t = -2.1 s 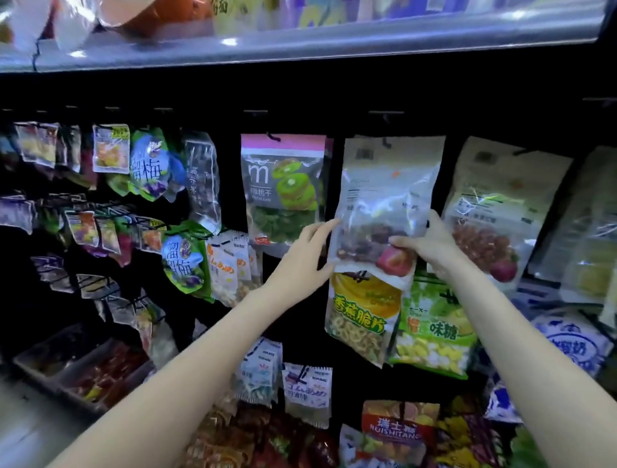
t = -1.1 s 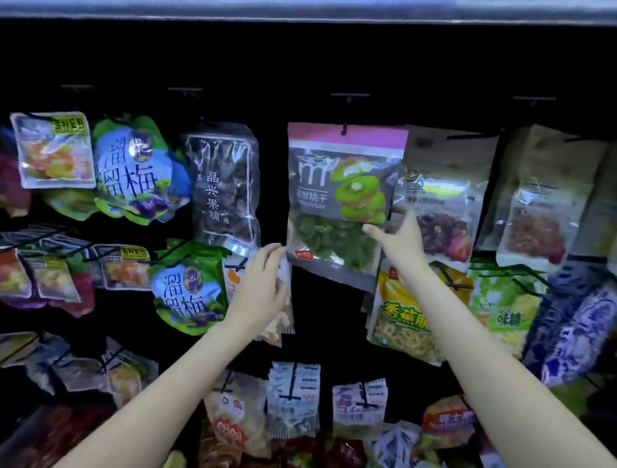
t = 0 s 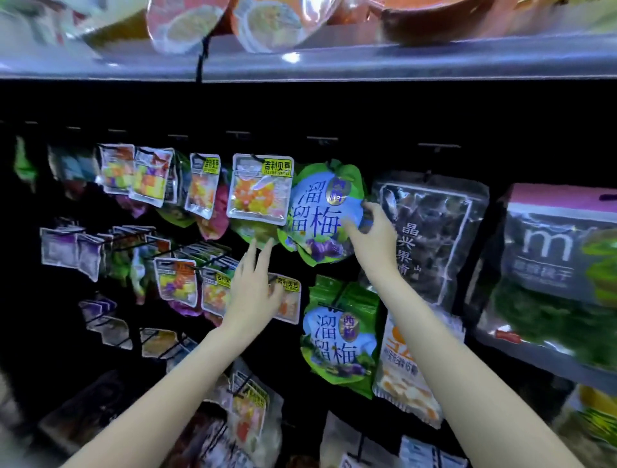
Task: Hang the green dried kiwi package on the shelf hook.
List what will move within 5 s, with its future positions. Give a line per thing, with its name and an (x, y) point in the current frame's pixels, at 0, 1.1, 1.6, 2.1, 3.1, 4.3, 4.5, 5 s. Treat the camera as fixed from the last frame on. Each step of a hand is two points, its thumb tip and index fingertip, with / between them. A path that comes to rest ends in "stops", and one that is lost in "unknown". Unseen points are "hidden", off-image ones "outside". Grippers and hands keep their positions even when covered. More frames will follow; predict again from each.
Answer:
blue plum-shaped pouch: (325, 212) (350, 213) stops
jelly bean packet with yellow label: (260, 189) (252, 184) (184, 305) (205, 340) (247, 311) (234, 272) (234, 272) hidden
jelly bean packet with yellow label: (218, 292) (218, 292) (218, 292) (218, 292) (214, 290) (226, 313) (237, 303) (230, 288)
left hand: (277, 278)/(271, 234) (200, 227)/(204, 194) (175, 294)/(184, 304) (216, 312)/(225, 307) (210, 276)/(220, 270) (229, 281)/(240, 276) (232, 283)/(244, 280) (195, 295)/(208, 286)
right hand: (344, 217)/(358, 202) (260, 180)/(253, 177) (202, 293)/(192, 296) (231, 323)/(232, 295) (279, 303)/(275, 295) (253, 298)/(258, 296) (266, 289)/(262, 286) (254, 297)/(266, 282)

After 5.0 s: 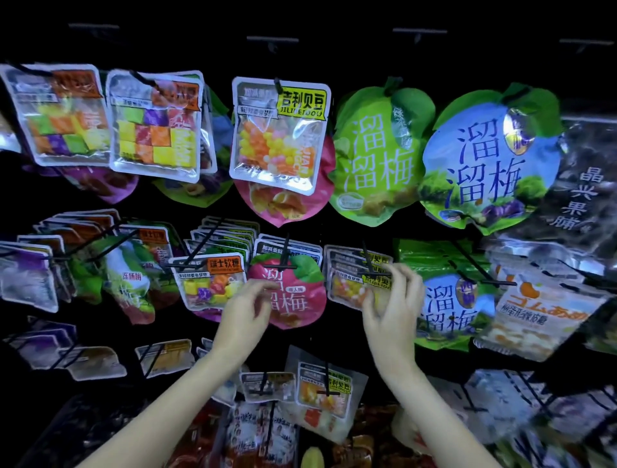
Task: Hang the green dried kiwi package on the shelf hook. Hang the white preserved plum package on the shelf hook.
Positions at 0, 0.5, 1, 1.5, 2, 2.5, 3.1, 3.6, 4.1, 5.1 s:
jelly bean packet with yellow label: (359, 287) (348, 296) (348, 296) (348, 296) (348, 296) hidden hidden hidden hidden hidden
jelly bean packet with yellow label: (280, 135) (280, 135) (280, 135) (283, 111) (391, 345) (375, 311) (367, 298) (356, 295) stops
left hand: (264, 299)/(280, 284) (272, 265)/(271, 246) (245, 253)/(258, 227) (192, 191)/(197, 167) (330, 297)/(342, 276) (339, 295)/(357, 265) (337, 303)/(349, 287) (265, 222)/(271, 189) (217, 223)/(222, 185) (146, 178)/(127, 143)
right hand: (370, 287)/(381, 265) (343, 298)/(340, 278) (311, 201)/(331, 164) (327, 104)/(322, 37) (413, 312)/(388, 305) (408, 297)/(388, 268) (401, 303)/(381, 276) (330, 179)/(337, 143) (301, 154)/(322, 117) (328, 135)/(334, 85)

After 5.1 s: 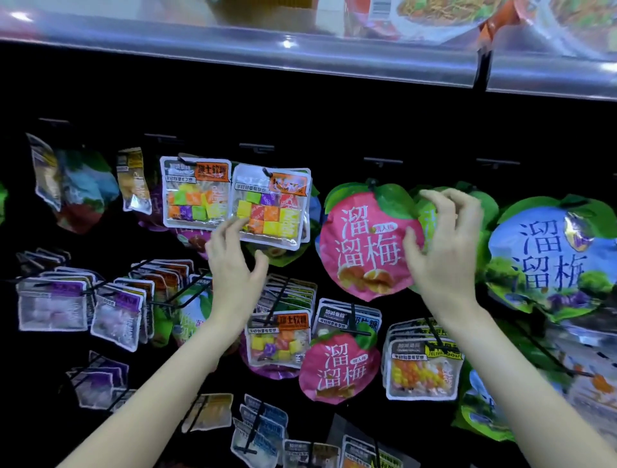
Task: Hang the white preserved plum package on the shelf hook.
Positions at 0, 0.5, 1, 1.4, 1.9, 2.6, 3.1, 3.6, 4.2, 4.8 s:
colorful cube candy packet with orange label: (196, 193) (196, 193) (196, 193) (196, 193) (196, 193) (196, 193) (198, 195) (168, 228) (179, 237) (179, 240)
colorful cube candy packet with orange label: (269, 206) (266, 205) (278, 204) (278, 204) (278, 204) (278, 204) (285, 205) (289, 207) (290, 209) (331, 185)
green bayberry pouch: (193, 314) (193, 314) (193, 314) (192, 325) (197, 328) (193, 324) stops
left hand: (258, 246)/(247, 218) (243, 200)/(246, 200) (226, 241)/(233, 240) (168, 306)/(180, 305) (151, 316)/(181, 293) (125, 271)/(142, 245) (179, 203)/(185, 201) (142, 235)/(153, 232) (158, 244)/(165, 229) (158, 244)/(164, 233)
right hand: (415, 226)/(425, 192) (283, 231)/(302, 203) (275, 287)/(281, 270) (195, 329)/(211, 300) (218, 314)/(216, 320) (184, 234)/(194, 210) (215, 220)/(230, 198) (232, 207)/(265, 186) (261, 196)/(308, 172) (298, 167)/(307, 149)

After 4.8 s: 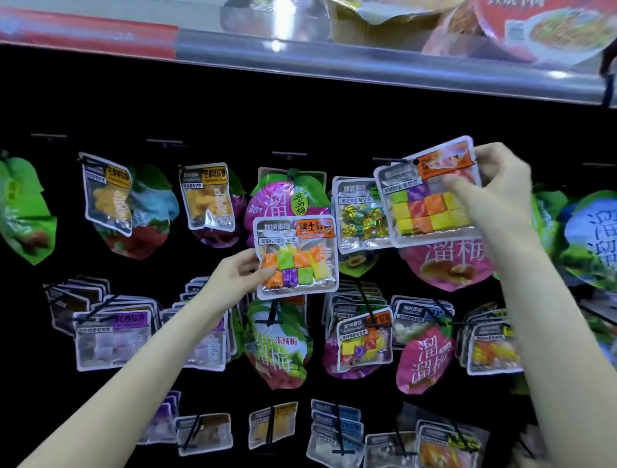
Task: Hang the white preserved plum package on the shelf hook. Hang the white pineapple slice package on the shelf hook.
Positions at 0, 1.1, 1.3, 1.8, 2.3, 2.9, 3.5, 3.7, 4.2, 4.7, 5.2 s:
colorful cube candy packet with orange label: (297, 256) (258, 420) (235, 433) (265, 383) (276, 350) (286, 345) (276, 337) hidden hidden hidden hidden
colorful cube candy packet with orange label: (431, 191) (280, 421) (257, 434) (289, 387) (294, 354) (301, 350) (284, 344) (282, 344) (323, 339) stops
marshmallow packet with purple label: (201, 340) (201, 340) (201, 340) (201, 340) (201, 340) (201, 340) (201, 340) (201, 340) (178, 346) outside (117, 458)
left hand: (278, 262)/(281, 251) (252, 388)/(250, 389) (232, 397)/(231, 399) (258, 353)/(258, 352) (272, 323)/(272, 319) (274, 325)/(273, 320) (265, 317)/(267, 310) (224, 349)/(233, 327) (120, 379)/(134, 356) (90, 439)/(98, 426) (97, 457)/(116, 424)
right hand: (438, 178)/(450, 162) (266, 374)/(276, 366) (240, 400)/(239, 398) (266, 357)/(266, 358) (284, 321)/(283, 324) (287, 320)/(290, 321) (292, 327)/(301, 311) (251, 360)/(249, 345) (199, 337)/(204, 354) outside/(139, 449) (146, 449)/(136, 429)

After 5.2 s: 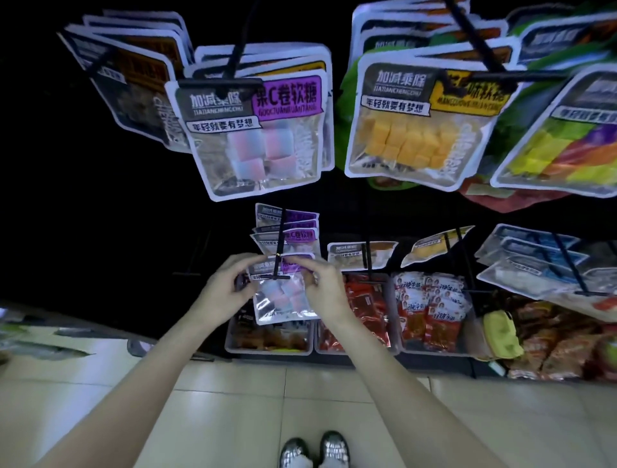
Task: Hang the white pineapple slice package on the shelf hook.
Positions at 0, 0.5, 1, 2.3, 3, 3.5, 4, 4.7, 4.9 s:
marshmallow packet with purple label: (284, 289) (281, 279) (263, 258) hidden hidden hidden hidden hidden hidden
marshmallow packet with purple label: (253, 133) (253, 133) (253, 133) (281, 278) (282, 277) (283, 256) stops
preserved plum packet with brown label: (362, 255) (362, 255) (362, 255) (362, 255) (362, 255) (361, 255) (352, 287) (185, 285) (181, 283)
left hand: (256, 284)/(266, 254) (262, 255)/(271, 250) (186, 224)/(197, 205) (274, 254)/(275, 249) (274, 257)/(277, 253) (259, 251)/(272, 240) (274, 267)/(287, 254) (171, 298)/(175, 268) (185, 292)/(182, 257)
right hand: (308, 276)/(288, 256) (307, 279)/(287, 246) (320, 220)/(326, 180) (308, 282)/(292, 245) (316, 293)/(292, 247) (399, 254)/(383, 228) (380, 274)/(373, 273) (213, 264)/(207, 261) (210, 254)/(205, 253)

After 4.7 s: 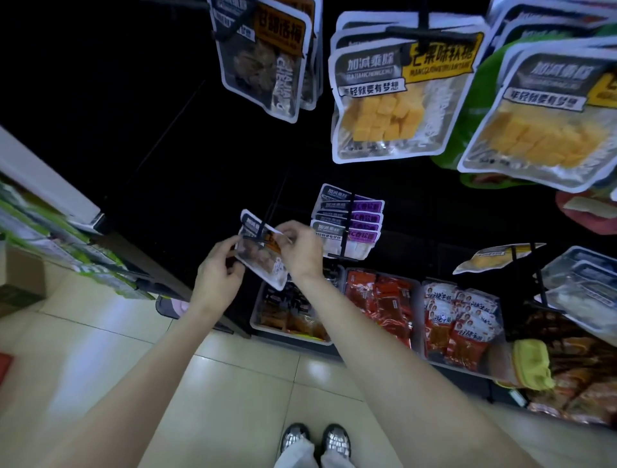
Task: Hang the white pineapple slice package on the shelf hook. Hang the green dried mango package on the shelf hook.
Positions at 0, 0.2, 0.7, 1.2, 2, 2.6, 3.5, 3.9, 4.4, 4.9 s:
preserved plum packet with brown label: (263, 249) (262, 245) (261, 209) (261, 209) (264, 250) (249, 143) (255, 70) stops
mango candy packet with yellow label: (400, 95) (400, 95) (400, 95) (397, 98) (404, 99) (404, 99) (404, 99) (404, 104) (401, 243) (465, 349)
left hand: (236, 261)/(242, 233) (248, 258)/(250, 224) (236, 222)/(245, 197) (348, 145)/(340, 117) (238, 233)/(242, 205) (223, 126)/(199, 80) (274, 143)/(274, 103) (375, 102)/(368, 82) (367, 234)/(364, 229) (430, 294)/(443, 299)
right hand: (280, 235)/(274, 231) (277, 226)/(272, 224) (329, 223)/(330, 193) (414, 162)/(442, 119) (281, 231)/(287, 241) (277, 106)/(277, 127) (359, 146)/(342, 113) (439, 119)/(474, 44) (426, 206)/(436, 165) (484, 323)/(480, 315)

